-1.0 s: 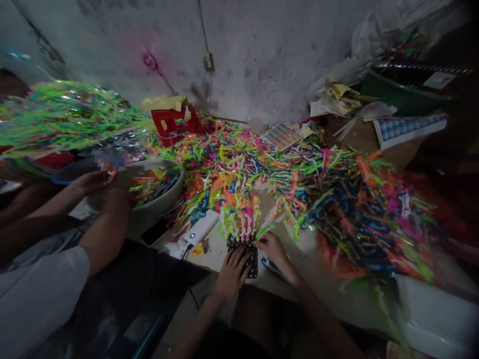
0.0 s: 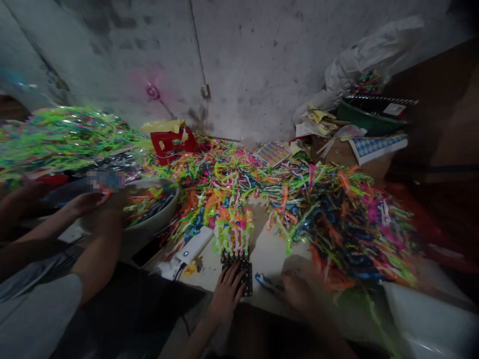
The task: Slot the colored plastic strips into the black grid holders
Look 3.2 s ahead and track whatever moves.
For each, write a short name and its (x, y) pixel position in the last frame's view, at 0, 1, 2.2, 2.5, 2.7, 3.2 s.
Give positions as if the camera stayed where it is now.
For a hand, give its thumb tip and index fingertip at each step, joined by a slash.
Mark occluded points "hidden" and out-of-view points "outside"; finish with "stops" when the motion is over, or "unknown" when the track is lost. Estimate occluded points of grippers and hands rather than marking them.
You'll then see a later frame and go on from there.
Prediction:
black grid holder: (239, 280) (281, 283) (280, 286) (284, 282) stops
blue and white plastic strip: (268, 284) (293, 249) (277, 245) (275, 245) (276, 244) (280, 245)
left hand: (243, 285)/(247, 270) (302, 301)/(302, 282) (299, 302)/(298, 285) (297, 296)/(300, 279) (298, 296)/(300, 280) (279, 261)/(274, 261)
right hand: (278, 291)/(276, 283) (286, 265)/(285, 265) (273, 264)/(271, 262) (303, 264)/(301, 256) (302, 271)/(299, 265) (295, 289)/(289, 279)

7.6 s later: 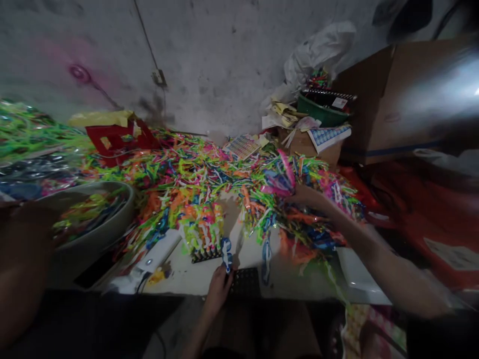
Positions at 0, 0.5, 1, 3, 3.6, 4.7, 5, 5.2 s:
black grid holder: (245, 282) (242, 284) (235, 288) (257, 278) (252, 282) stops
blue and white plastic strip: (227, 253) (223, 256) (208, 271) (240, 253) stops
blue and white plastic strip: (266, 259) (266, 259) (266, 259) (279, 232) (264, 242) (249, 242) (247, 249) (246, 250)
bunch of pink and blue strips: (281, 178) (247, 233) (249, 242) (239, 243) stops
left hand: (231, 272)/(234, 270) (228, 281)/(223, 272) (216, 289)/(214, 288) (243, 273)/(239, 268) (252, 294)/(257, 285) (241, 285)/(238, 271) stops
right hand: (284, 202)/(283, 195) (251, 263)/(245, 247) (254, 271)/(247, 254) (268, 247)/(266, 252) (253, 263)/(256, 260) (248, 267)/(247, 267) (247, 268)/(243, 268) (255, 258)/(252, 256)

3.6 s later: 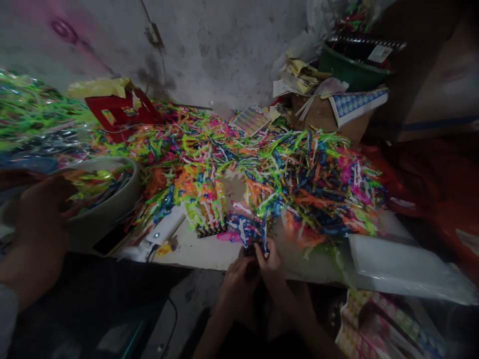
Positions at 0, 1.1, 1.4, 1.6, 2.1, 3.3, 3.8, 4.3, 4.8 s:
blue and white plastic strip: (244, 233) (244, 234) (243, 233) (242, 233) (232, 239) (229, 237) (228, 235) (227, 240) (213, 248)
blue and white plastic strip: (264, 234) (248, 230) (247, 234) (247, 235) (236, 241) (227, 239) (223, 245) (230, 243) (213, 249)
left hand: (254, 273)/(259, 265) (244, 262)/(241, 250) (244, 261)/(243, 247) (243, 260)/(241, 250) (234, 266)/(233, 253) (243, 250)/(242, 244) (237, 245)/(241, 242) (240, 255)/(239, 251) (230, 261)/(226, 262)
right hand: (256, 245)/(259, 242) (250, 247)/(249, 247) (249, 248)/(246, 248) (259, 240)/(255, 236) (258, 237)/(257, 235) (242, 255)/(240, 252) (244, 256)/(240, 251) (261, 236)/(257, 229) unknown

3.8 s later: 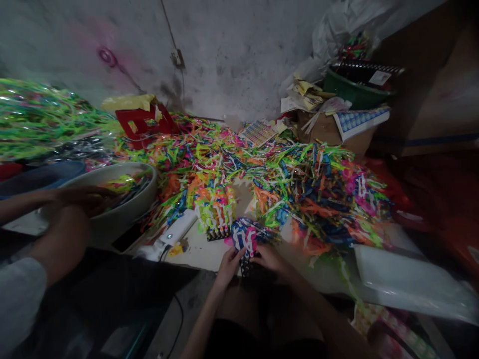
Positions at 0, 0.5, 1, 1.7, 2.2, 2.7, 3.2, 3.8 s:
black grid holder: (252, 268) (257, 267) (252, 266) (261, 265) stops
blue and white plastic strip: (237, 238) (235, 244) (222, 250) (235, 253) (235, 253) (236, 255) (234, 252) (231, 255)
blue and white plastic strip: (242, 238) (241, 243) (228, 248) (242, 252) (242, 252) (242, 254) (241, 251) (238, 253)
left hand: (246, 248)/(249, 246) (247, 258)/(246, 255) (238, 263)/(234, 264) (249, 273)/(245, 263) (247, 277)/(245, 269) (247, 277)/(247, 269) (247, 276)/(244, 269) (244, 272)/(244, 271)
right hand: (251, 260)/(247, 255) (268, 242)/(264, 235) unknown

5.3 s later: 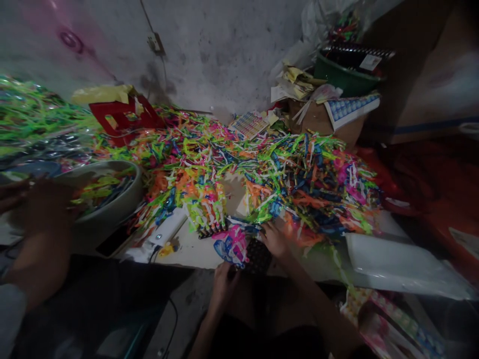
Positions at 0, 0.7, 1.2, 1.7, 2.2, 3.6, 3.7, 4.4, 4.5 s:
black grid holder: (256, 256) (255, 260) (255, 262) (239, 259) (237, 253) stops
blue and white plastic strip: (222, 250) (221, 250) (221, 250) (199, 262) (199, 255) stops
pink and white plastic strip: hidden hidden hidden hidden (250, 232) (222, 249) stops
blue plastic strip: hidden hidden hidden hidden (240, 225) (240, 225) (240, 225) (255, 237) (250, 238)
left hand: (238, 268)/(238, 269) (238, 268)/(238, 267) (237, 269)/(238, 266) (221, 274)/(220, 272) (224, 267)/(221, 272) stops
right hand: (262, 233)/(259, 226) (253, 257)/(253, 256) unknown

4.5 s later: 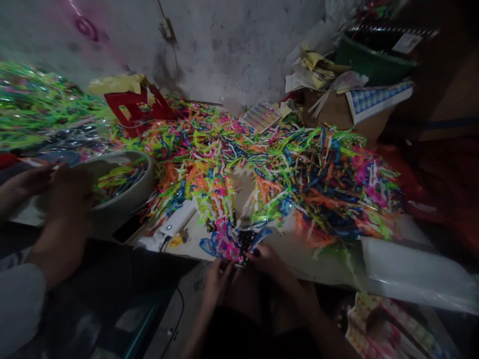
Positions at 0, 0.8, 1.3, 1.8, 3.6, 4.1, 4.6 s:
blue plastic strip: (260, 237) (235, 246) (235, 246) (234, 245) hidden hidden hidden
right hand: (246, 253)/(249, 254) (245, 254)/(239, 257) (256, 234)/(250, 231) unknown

